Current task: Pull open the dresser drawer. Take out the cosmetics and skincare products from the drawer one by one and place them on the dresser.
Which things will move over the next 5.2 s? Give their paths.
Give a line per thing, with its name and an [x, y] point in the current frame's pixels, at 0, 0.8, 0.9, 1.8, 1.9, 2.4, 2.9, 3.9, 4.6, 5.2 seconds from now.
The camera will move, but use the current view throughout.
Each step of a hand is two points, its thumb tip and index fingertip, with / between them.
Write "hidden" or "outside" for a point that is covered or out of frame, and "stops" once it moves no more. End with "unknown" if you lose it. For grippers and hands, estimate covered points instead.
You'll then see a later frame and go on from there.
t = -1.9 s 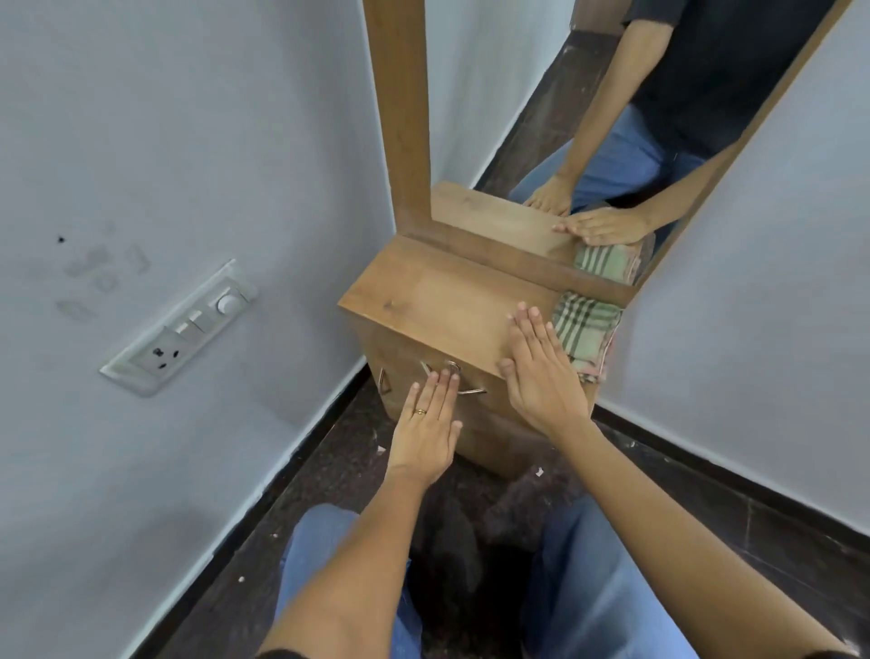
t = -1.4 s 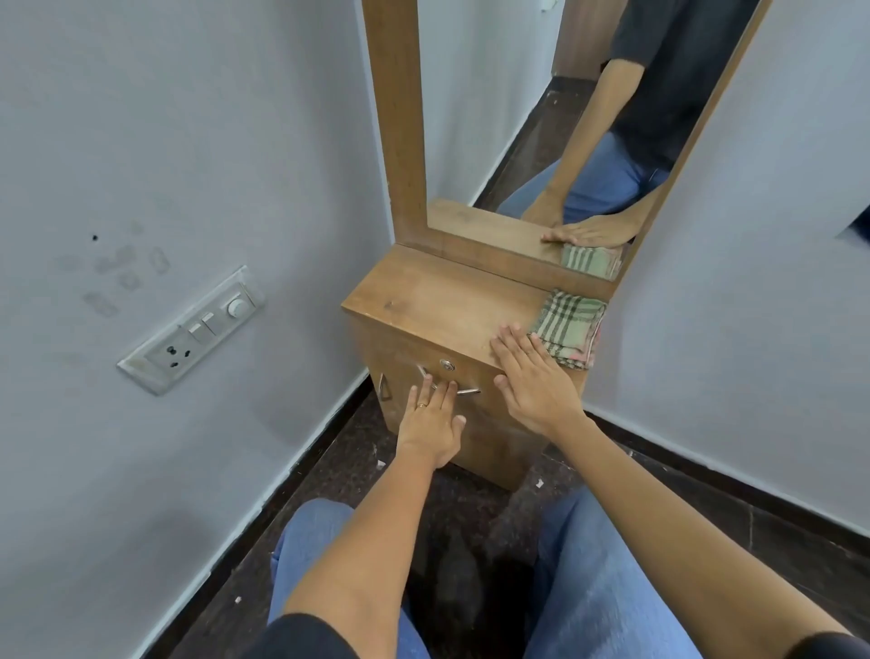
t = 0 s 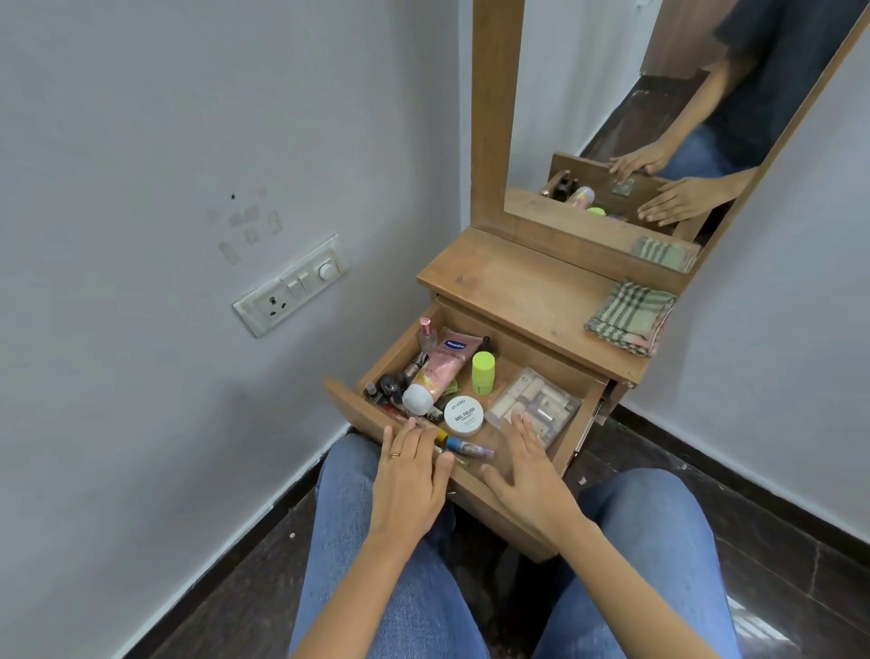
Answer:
beige nail polish with black cap: [389, 387] [392, 386] [392, 386] [422, 301] [439, 276] [467, 250] [473, 235] [481, 221] stops
dark red nail polish with black cap: [408, 374] [406, 371] [404, 370] [470, 282] [484, 264] [503, 258] [497, 237] [497, 220] stops
left hand: [442, 447]/[437, 428] [395, 391]/[390, 374] [396, 390]/[391, 378] [415, 286]/[415, 284] [432, 260]/[432, 258] [466, 236]/[464, 232] [478, 233]/[471, 227] [487, 217]/[473, 217] [443, 260]/[430, 258] [431, 345]/[431, 321]
right hand: [480, 458]/[500, 411] [418, 369]/[409, 358] [407, 372]/[399, 362] [481, 276]/[472, 263] [494, 256]/[487, 245] [502, 272]/[500, 260] [495, 254]/[496, 240] [496, 232]/[500, 234] [500, 271]/[501, 266] [493, 336]/[484, 333]

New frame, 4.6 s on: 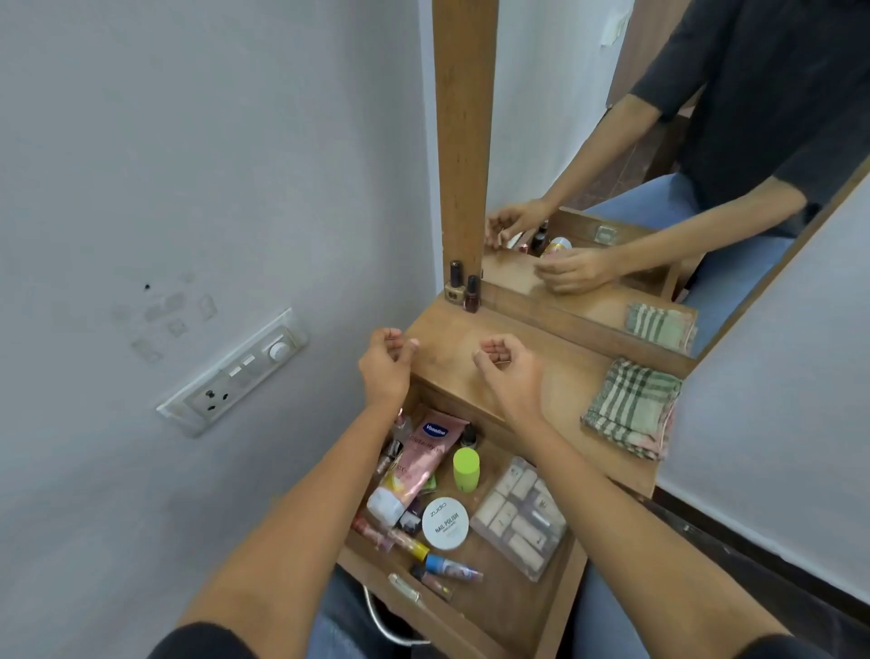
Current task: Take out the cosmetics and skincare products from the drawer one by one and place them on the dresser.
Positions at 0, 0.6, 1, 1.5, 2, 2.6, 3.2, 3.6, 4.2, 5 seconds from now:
clear perfume bottle with pink cap: [401, 425] [399, 419] [403, 424] [394, 405] [407, 338] [439, 326] [449, 290] stops
small black bottle with white label: [468, 438] [469, 435] [471, 434] [467, 439] [474, 430] [484, 331] [487, 300] stops
left hand: [413, 340]/[398, 336] [402, 439]/[402, 410] [403, 436]/[403, 414] [401, 409]/[400, 390] [413, 342]/[408, 320] [445, 345]/[432, 331] [457, 310]/[446, 299] [463, 310]/[446, 299] [406, 415]/[402, 404] [366, 465]/[373, 459]
right hand: [479, 354]/[481, 348] [475, 430]/[465, 424] [497, 460]/[481, 437] [490, 449]/[454, 410] [474, 452]/[475, 438] [483, 340]/[484, 328] [487, 312]/[492, 307] [486, 310]/[492, 309] [475, 426]/[467, 418] [455, 484]/[465, 453]

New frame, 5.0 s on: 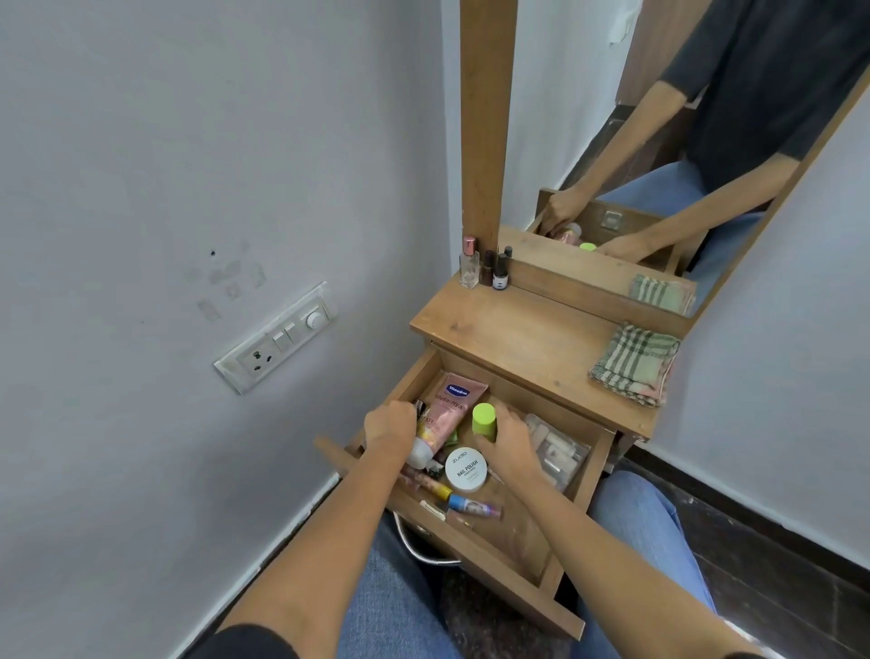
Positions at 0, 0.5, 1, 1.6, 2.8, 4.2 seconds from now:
small glass bottle with shiny cap: [416, 410] [426, 419] [429, 356] [474, 302] [480, 278] [480, 278]
lime green bottle: [484, 421] [493, 428] [495, 394] [506, 298] [498, 276] [498, 276]
left hand: [395, 417]/[400, 415] [406, 425]/[406, 415] [429, 366]/[422, 368] [467, 311]/[467, 308] [460, 292]/[456, 290] [408, 438]/[414, 426]
right hand: [474, 435]/[483, 409] [484, 438]/[491, 414] [484, 401]/[498, 384] [499, 321]/[508, 301] [508, 307]/[516, 293] [463, 475]/[458, 446]

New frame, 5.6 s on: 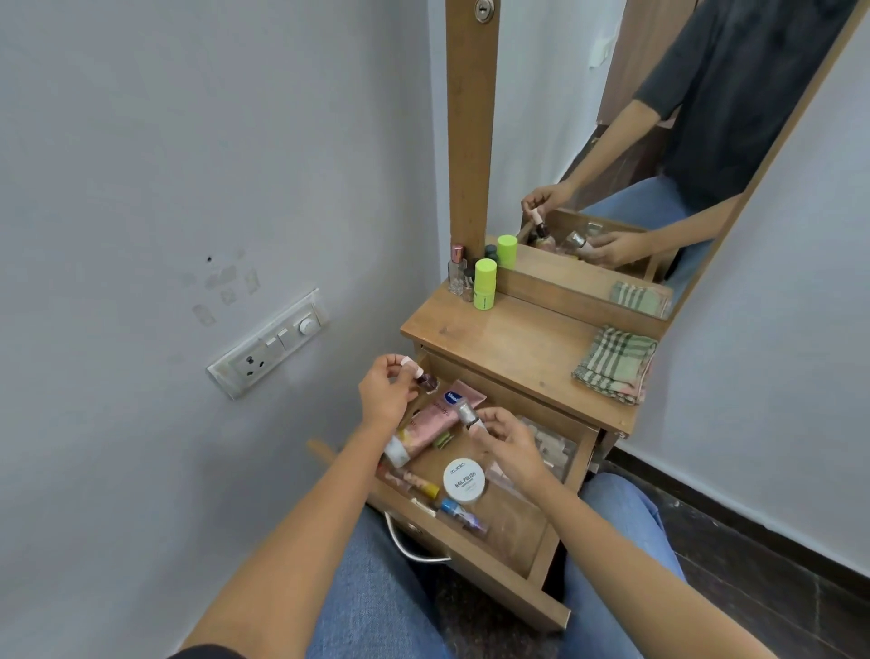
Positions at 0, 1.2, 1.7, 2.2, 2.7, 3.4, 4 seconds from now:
dark nail polish with white cap: [419, 374] [445, 293] [447, 284] stops
small grey bottle with dark cap: [469, 417] [481, 309] [461, 294] stops
left hand: [409, 363]/[407, 364] [443, 298]/[441, 288] [439, 298]/[442, 291] [438, 298]/[442, 287] [409, 338]/[410, 327] [368, 432]/[379, 420] [375, 441]/[377, 428]
right hand: [470, 430]/[471, 421] [474, 324]/[478, 311] [460, 307]/[464, 301] [464, 303]/[464, 303] [457, 344]/[455, 338] [453, 486]/[452, 458] [423, 485]/[437, 482]

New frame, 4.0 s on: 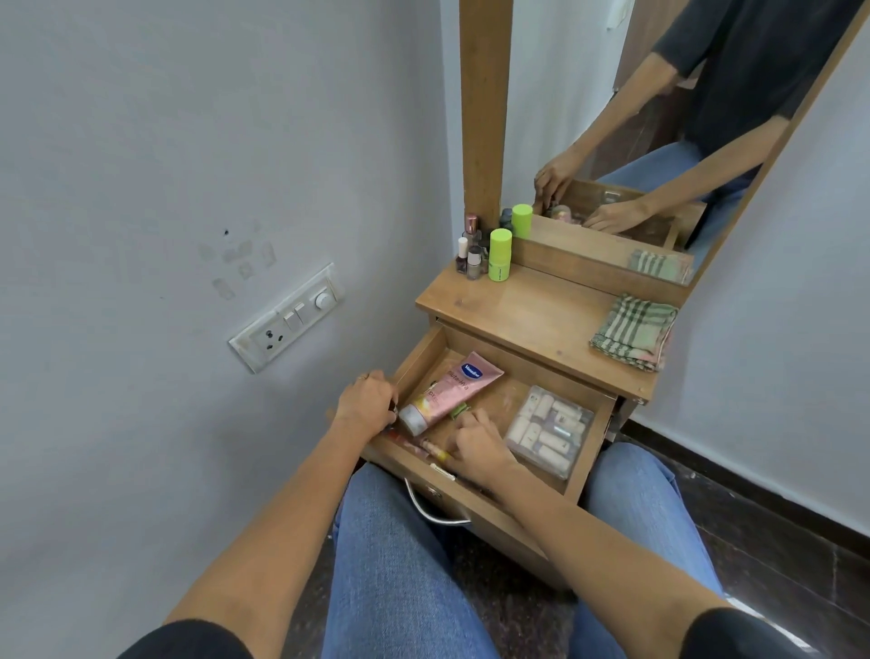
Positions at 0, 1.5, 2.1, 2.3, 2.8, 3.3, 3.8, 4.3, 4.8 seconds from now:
black-capped patterned nail polish: [391, 406] [454, 286] [481, 273] stops
yellow and pink lip balm: [438, 452] [496, 279] [495, 274] stops
blue and purple lip balm: [478, 481] [478, 481] [478, 481] [478, 481] [478, 481] [478, 481] [478, 481] [479, 479] [499, 445]
left hand: [393, 411]/[394, 398] [456, 284]/[457, 271] [479, 285]/[476, 267] [479, 286]/[477, 274] [479, 282]/[478, 274] [474, 294]/[468, 287] [413, 411]/[422, 407] [409, 438]/[419, 445] [412, 446]/[411, 426]
right hand: [441, 452]/[455, 450] [488, 299]/[491, 291] [496, 287]/[497, 283] [496, 290]/[498, 285] [498, 287]/[498, 282] [506, 299]/[506, 293] [480, 453]/[474, 449] [494, 484]/[490, 471] [494, 448]/[497, 440]

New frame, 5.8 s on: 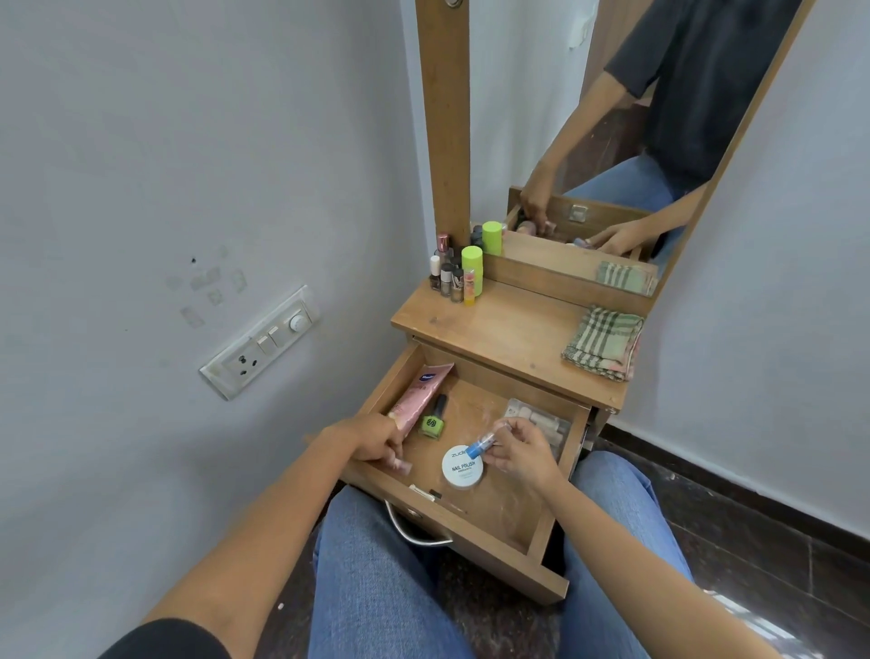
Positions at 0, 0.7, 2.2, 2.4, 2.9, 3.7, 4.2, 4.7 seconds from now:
red and pink lip balm: [396, 463] [401, 364] [426, 284] stops
blue and purple lip balm: [484, 443] [462, 385] [436, 286] stops
blue-grey nail polish: hidden [363, 445] hidden hidden hidden [365, 450] [371, 448] [403, 358]
tan makeup bottle with black cap: [447, 501] [447, 501] [447, 501] [447, 501] [447, 501] [450, 495] [461, 473] [467, 368]
left hand: [393, 462]/[399, 461] [399, 367]/[408, 354] [420, 300]/[427, 289] [421, 301]/[429, 292] [402, 331]/[401, 314] [368, 445]/[368, 428] [362, 434]/[371, 428] [397, 347]/[393, 335]
right hand: [495, 429]/[493, 431] [462, 392]/[465, 380] [438, 302]/[440, 298] [441, 301]/[442, 298] [444, 325]/[443, 321] [462, 491]/[420, 480] [456, 490]/[450, 469] [459, 366]/[451, 358]

